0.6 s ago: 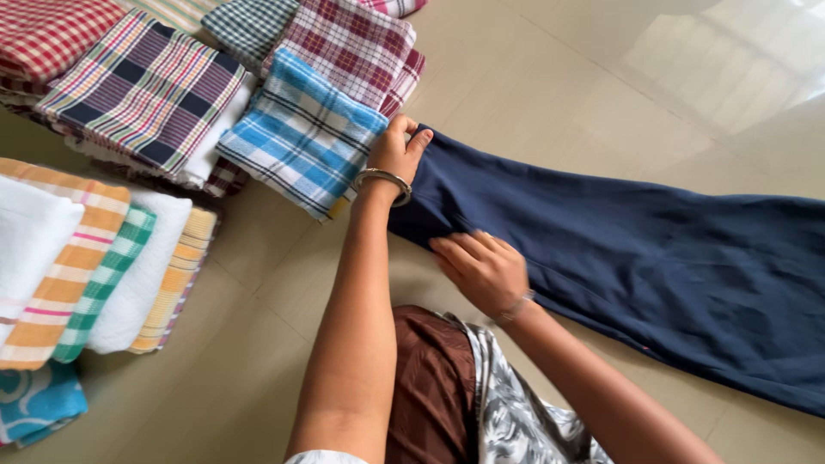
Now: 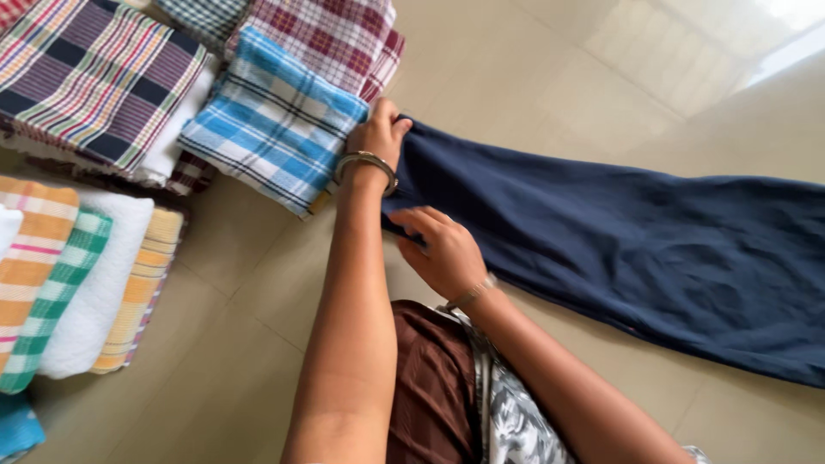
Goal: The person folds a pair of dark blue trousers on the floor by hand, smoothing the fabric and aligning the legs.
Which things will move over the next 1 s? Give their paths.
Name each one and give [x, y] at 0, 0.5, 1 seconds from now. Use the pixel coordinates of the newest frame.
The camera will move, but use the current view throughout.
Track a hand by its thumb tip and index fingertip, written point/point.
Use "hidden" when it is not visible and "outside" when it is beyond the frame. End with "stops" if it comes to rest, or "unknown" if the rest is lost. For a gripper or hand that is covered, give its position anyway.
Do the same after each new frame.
dark blue trousers: [638, 250] [677, 269] [701, 276]
left hand: [410, 120]/[395, 117] [400, 210]/[411, 169] [438, 197]/[441, 156]
right hand: [400, 244]/[395, 219] [665, 333]/[660, 318] [555, 269]/[560, 239]

